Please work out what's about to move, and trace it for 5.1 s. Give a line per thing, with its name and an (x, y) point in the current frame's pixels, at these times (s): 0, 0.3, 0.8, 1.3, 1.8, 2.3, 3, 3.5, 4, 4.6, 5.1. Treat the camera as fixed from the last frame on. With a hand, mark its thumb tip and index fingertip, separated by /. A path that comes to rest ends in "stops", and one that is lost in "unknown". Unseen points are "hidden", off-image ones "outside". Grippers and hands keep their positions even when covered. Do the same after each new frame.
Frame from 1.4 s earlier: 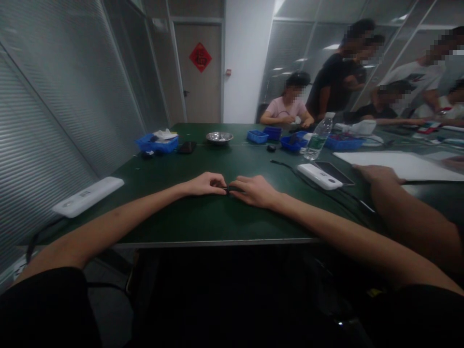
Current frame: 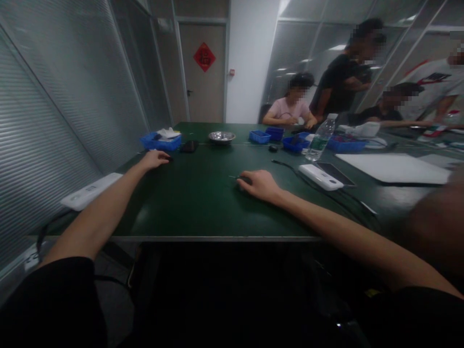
small black plastic part: (168, 159) (164, 158) (164, 158) (164, 158) (164, 158) (164, 159) (217, 177) (223, 182) (225, 185) (227, 184) (231, 186)
left hand: (171, 164)/(171, 160) (161, 165)/(155, 163) (155, 161)/(151, 160) unknown

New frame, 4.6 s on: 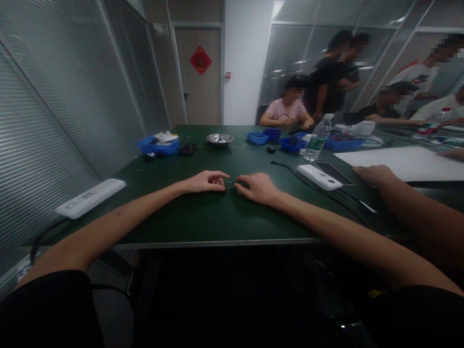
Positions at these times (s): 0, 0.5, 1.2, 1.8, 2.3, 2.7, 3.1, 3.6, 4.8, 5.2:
small black plastic part: (225, 188) (230, 189) (202, 170) (159, 158) (155, 161) (155, 161) (157, 161) (226, 184) stops
left hand: (224, 191)/(231, 179) (233, 194)/(232, 192) (203, 174)/(206, 170) (154, 164)/(158, 161) (153, 161)/(157, 159) (155, 163)/(156, 158) (163, 163)/(160, 162) (223, 186)/(227, 183) (225, 186)/(229, 184) (227, 189)/(233, 182)

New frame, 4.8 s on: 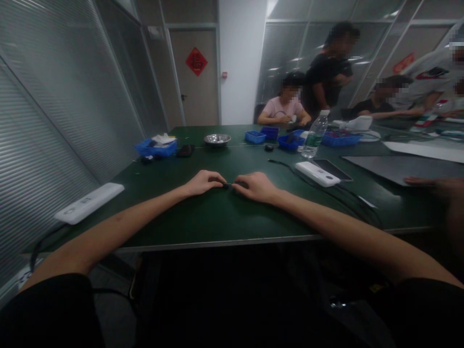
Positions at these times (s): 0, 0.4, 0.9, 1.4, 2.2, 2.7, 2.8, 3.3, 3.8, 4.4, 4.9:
small black plastic part: (225, 187) (227, 186) (225, 183) (194, 167) (178, 165) (224, 184) (224, 185) (223, 184) (223, 185) (222, 184) (227, 187)
left hand: (223, 186)/(227, 184) (226, 189)/(231, 182) (224, 186)/(227, 184) (194, 169)/(195, 165) (179, 166)/(181, 165) (222, 185)/(228, 181) (221, 185)/(227, 182) (221, 185)/(227, 181) (221, 185)/(226, 182) (220, 184)/(225, 181) (225, 190)/(231, 184)

